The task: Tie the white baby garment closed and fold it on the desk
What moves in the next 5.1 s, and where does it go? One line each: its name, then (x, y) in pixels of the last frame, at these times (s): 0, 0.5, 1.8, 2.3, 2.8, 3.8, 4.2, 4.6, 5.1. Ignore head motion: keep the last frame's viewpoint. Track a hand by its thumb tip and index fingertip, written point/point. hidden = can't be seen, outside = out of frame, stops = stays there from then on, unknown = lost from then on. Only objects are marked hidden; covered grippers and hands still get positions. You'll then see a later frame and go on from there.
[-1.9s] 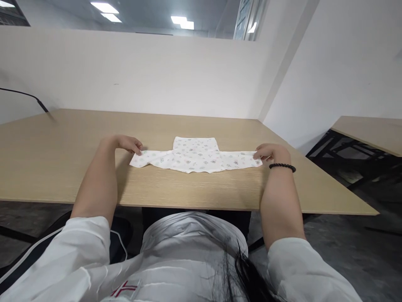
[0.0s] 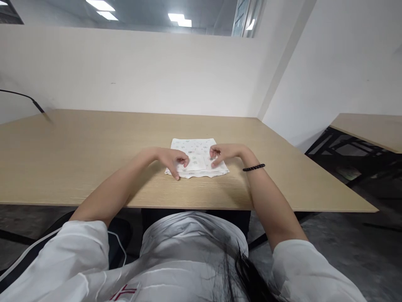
white patterned baby garment: (197, 159) (195, 153) (194, 151) (197, 150) (196, 150) stops
left hand: (178, 179)/(184, 169) (182, 157)/(179, 157) (168, 156)/(175, 156) (175, 152)/(178, 150) (176, 151)/(176, 150) (175, 148)/(175, 147) (174, 146)/(174, 146) (175, 146)/(172, 144) (191, 152)/(189, 142)
right hand: (212, 169)/(212, 159) (220, 174)/(218, 163) (214, 159)/(206, 156) (218, 152)/(215, 153) (216, 143)/(213, 143) (214, 149)/(212, 144) (213, 144)/(212, 142) (213, 146)/(212, 141) (198, 150)/(199, 143)

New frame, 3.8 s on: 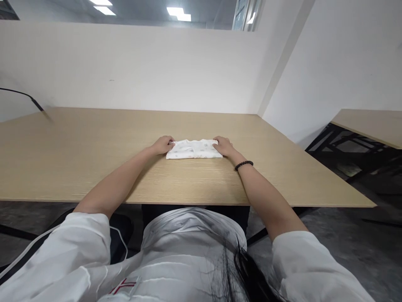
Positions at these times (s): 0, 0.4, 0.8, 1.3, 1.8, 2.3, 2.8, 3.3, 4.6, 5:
white patterned baby garment: (195, 149) (194, 149) (194, 148) (194, 149) (195, 170) stops
left hand: (174, 146)/(175, 144) (174, 143)/(173, 143) (175, 143)/(172, 141) (190, 149)/(188, 139) (194, 198)/(193, 166) (201, 198)/(195, 170) (198, 200)/(199, 176) unknown
right hand: (213, 145)/(212, 141) (213, 141)/(212, 139) (213, 143)/(212, 137) (198, 147)/(198, 140) (199, 177)/(200, 162) (217, 166)/(222, 163) (225, 159)/(219, 155) (219, 165)/(219, 157) (231, 172)/(235, 162) (216, 202)/(215, 176)

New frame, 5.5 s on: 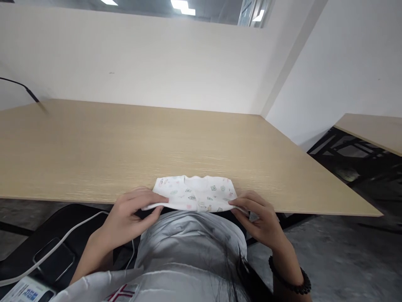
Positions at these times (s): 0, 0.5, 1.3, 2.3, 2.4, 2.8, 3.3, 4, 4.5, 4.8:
white patterned baby garment: (194, 194) (187, 275) (194, 275) (204, 227) (206, 230) (206, 237) (207, 238) (193, 250) (202, 250) (207, 254)
left hand: (160, 207)/(169, 205) outside (193, 251)/(193, 255) (147, 179)/(156, 189) (147, 179)/(157, 192) (190, 220)/(195, 208) (194, 219)/(199, 217) (133, 235)/(163, 223) (175, 227)/(176, 232) (182, 249)/(198, 223)
right hand: (234, 211)/(229, 206) (244, 281)/(217, 278) (204, 241)/(204, 241) (280, 202)/(274, 207) (280, 199)/(273, 206) (245, 194)/(238, 194) (247, 195)/(241, 196) (222, 289)/(207, 291) (224, 242)/(213, 235) (234, 249)/(230, 242)

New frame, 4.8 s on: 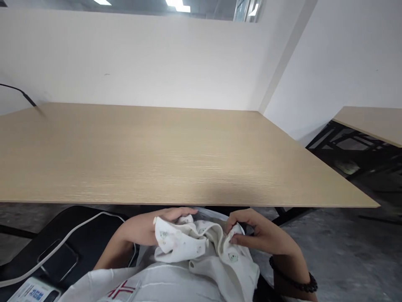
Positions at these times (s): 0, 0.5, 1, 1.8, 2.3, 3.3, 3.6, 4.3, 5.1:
white patterned baby garment: (206, 248) (204, 226) (200, 173) (196, 166) stops
left hand: (181, 245)/(197, 219) (158, 195)/(149, 203) (171, 142)/(164, 143) (169, 144)/(162, 142) (192, 143)/(184, 148) (193, 154)/(191, 152) (192, 151)/(191, 151) stops
right hand: (232, 242)/(228, 236) (258, 215)/(258, 209) unknown

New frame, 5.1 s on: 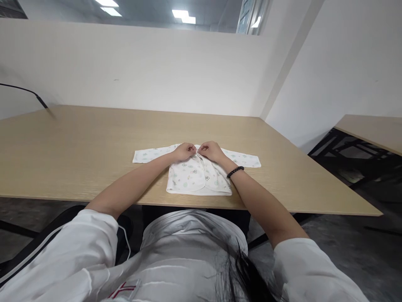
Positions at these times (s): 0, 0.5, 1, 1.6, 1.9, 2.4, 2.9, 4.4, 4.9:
left hand: (196, 154)/(195, 155) (196, 154)/(193, 157) (195, 154)/(194, 154) (200, 163)/(197, 162) (201, 163)/(198, 163) (201, 160)/(198, 160) (199, 160)/(197, 159) (200, 159)/(194, 161) (198, 160)/(193, 161)
right hand: (200, 154)/(199, 154) (201, 154)/(201, 155) (197, 157)/(203, 155) (207, 161)/(205, 160) (206, 164)/(203, 157) (204, 161)/(202, 158) (200, 159)/(200, 157) (204, 157)/(203, 158) (200, 157)/(201, 156)

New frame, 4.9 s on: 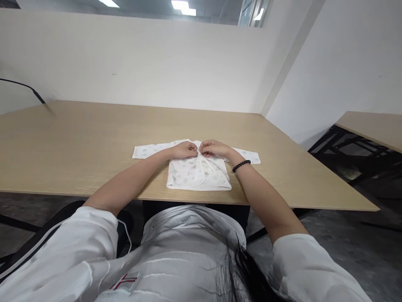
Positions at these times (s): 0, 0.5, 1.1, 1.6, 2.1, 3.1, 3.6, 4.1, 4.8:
left hand: (198, 157)/(193, 157) (197, 157)/(189, 157) (199, 164)/(192, 164) (200, 169)/(198, 168) (197, 169)/(196, 167) (202, 168)/(200, 168) (202, 166)/(198, 165) (200, 165)/(196, 165) (181, 143)/(176, 139)
right hand: (200, 154)/(201, 152) (197, 166)/(208, 160) (210, 185)/(211, 176) (218, 177)/(215, 175) (198, 172)/(209, 170) (205, 170)/(208, 168) (204, 167)/(205, 167) (203, 167)/(205, 166) (227, 151)/(229, 149)

